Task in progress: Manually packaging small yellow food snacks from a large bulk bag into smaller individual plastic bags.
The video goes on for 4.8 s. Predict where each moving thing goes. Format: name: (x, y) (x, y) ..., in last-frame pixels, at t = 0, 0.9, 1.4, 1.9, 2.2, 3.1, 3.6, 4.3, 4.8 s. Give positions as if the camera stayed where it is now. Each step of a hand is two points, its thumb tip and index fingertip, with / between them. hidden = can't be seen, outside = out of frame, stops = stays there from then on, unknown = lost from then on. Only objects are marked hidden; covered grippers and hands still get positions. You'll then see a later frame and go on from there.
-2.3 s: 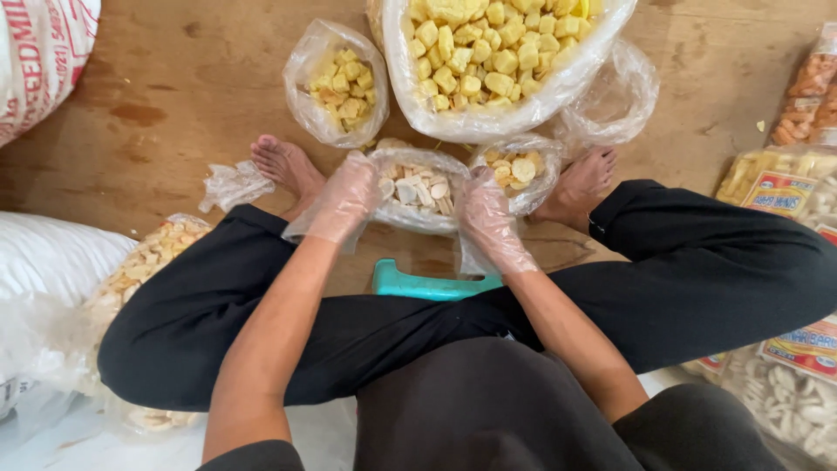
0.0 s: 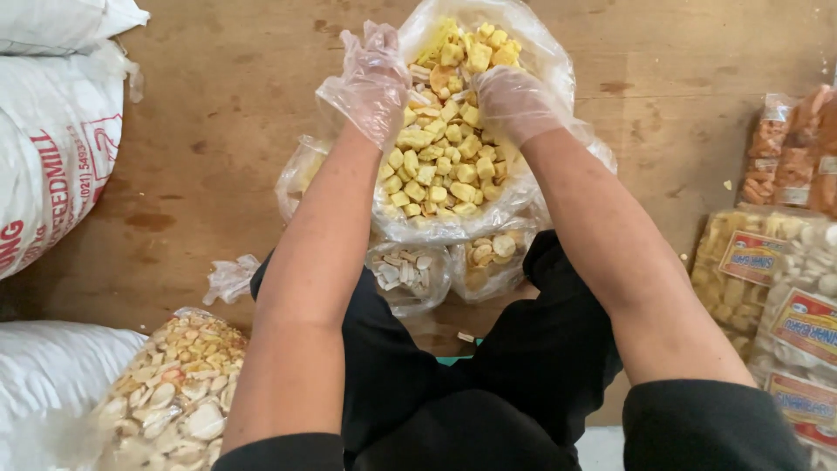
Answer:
handful of yellow snack pieces: hidden hidden hidden hidden hidden (435, 53) (413, 152) (422, 99) hidden
left hand: (398, 94)/(393, 37) (361, 121)/(391, 69) (385, 137)/(401, 98) (399, 166)/(405, 144) (415, 106)/(417, 92) (409, 83)/(411, 81) (419, 171)/(398, 190) (448, 131)/(410, 77) (352, 117)/(345, 107)
right hand: (509, 98)/(478, 80) (467, 138)/(478, 133) (451, 229)/(444, 223) (495, 106)/(481, 110) (463, 88)/(454, 98) (443, 78)/(444, 89) (460, 154)/(457, 145) (436, 112)/(423, 118) (464, 81)/(462, 71)

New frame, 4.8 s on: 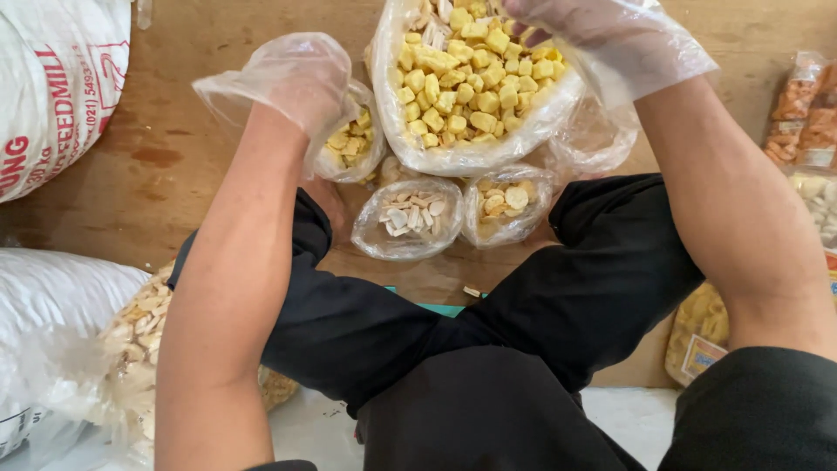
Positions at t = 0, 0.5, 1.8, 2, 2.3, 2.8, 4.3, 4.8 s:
left hand: (384, 30)/(377, 19) (437, 64)/(435, 84) (434, 122)/(437, 80) (428, 129)/(449, 74) (437, 105)/(443, 103) (464, 62)/(443, 76) (417, 219)/(414, 200) (402, 92)/(412, 94)
right hand: (501, 0)/outside (514, 44)/(473, 39) (436, 38)/(445, 39) (441, 49)/(446, 41) (460, 45)/(476, 52) (470, 63)/(471, 49) (554, 52)/(549, 49) (508, 29)/(475, 31)

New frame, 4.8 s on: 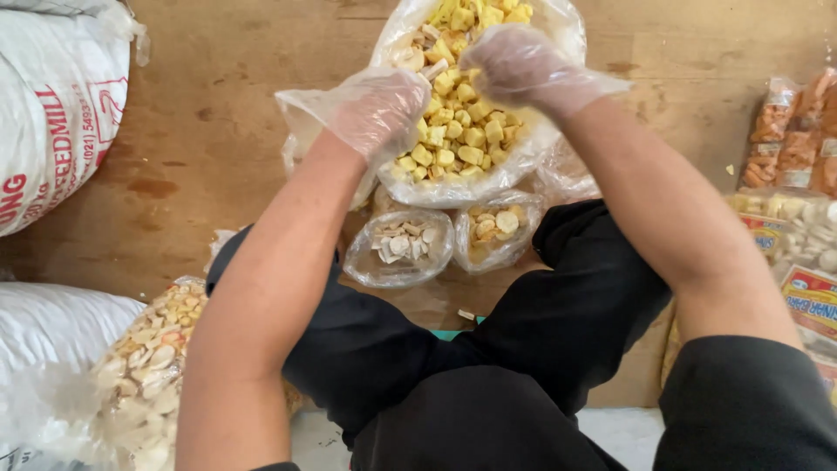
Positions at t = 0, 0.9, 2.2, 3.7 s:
left hand: (391, 132)/(401, 133) (396, 161)/(395, 147) (427, 238)/(393, 234) (407, 179)/(404, 165)
right hand: (491, 70)/(459, 71) (431, 85)/(441, 86) (480, 131)/(476, 113) (449, 71)/(428, 73)

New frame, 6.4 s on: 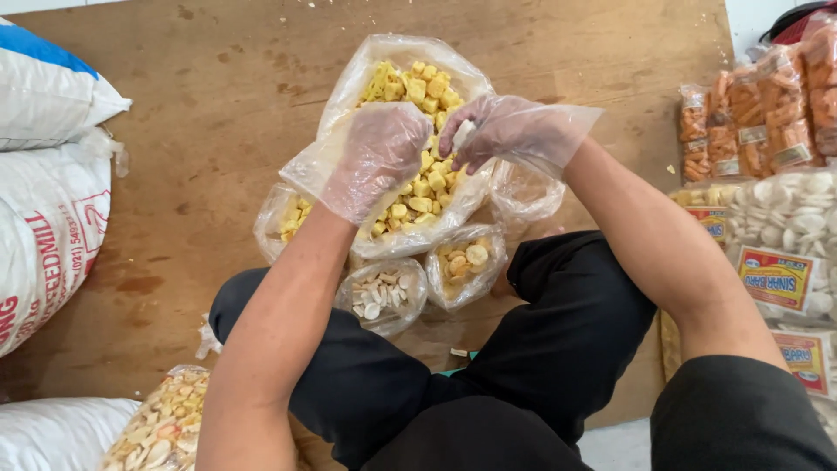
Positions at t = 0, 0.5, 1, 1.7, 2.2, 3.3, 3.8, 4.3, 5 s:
small white cracker piece: (463, 133) (446, 149) (425, 153) hidden hidden hidden hidden hidden hidden
left hand: (412, 146)/(411, 149) (406, 153)/(397, 163) (403, 176)/(395, 186) (400, 264)/(397, 278) (391, 301)/(383, 308) (451, 199)/(437, 212) (464, 203)/(461, 219) (478, 194)/(483, 214) (447, 174)/(456, 185)
right hand: (454, 166)/(444, 145) (442, 179)/(424, 161) (416, 178)/(412, 165) (427, 160)/(440, 176) (440, 184)/(433, 179) (415, 178)/(412, 190) (428, 164)/(441, 184) (449, 147)/(449, 165) (424, 137)/(422, 155)

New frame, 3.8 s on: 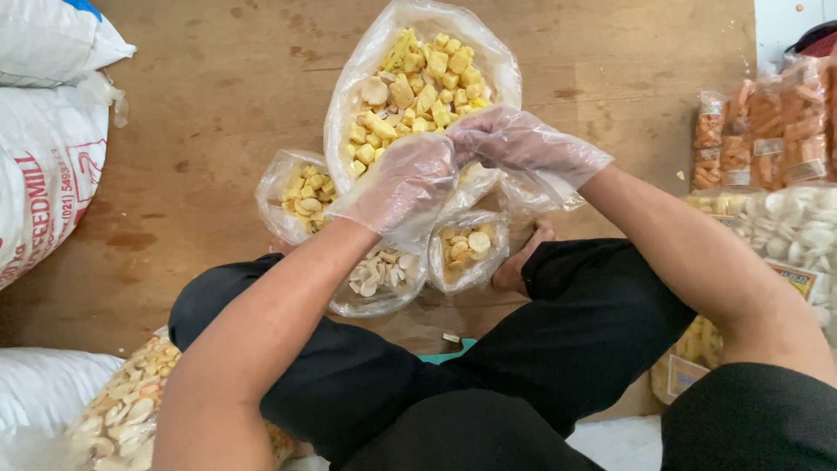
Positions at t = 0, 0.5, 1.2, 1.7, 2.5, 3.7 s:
left hand: (475, 181)/(470, 199) (490, 174)/(493, 194) (461, 150)/(469, 162) (415, 134)/(418, 135) (380, 284)/(356, 276) (379, 131)/(385, 147)
right hand: (445, 133)/(457, 156) (467, 119)/(466, 139) (442, 107)/(438, 125) (405, 105)/(401, 126) (418, 102)/(425, 112) (436, 127)/(432, 121)

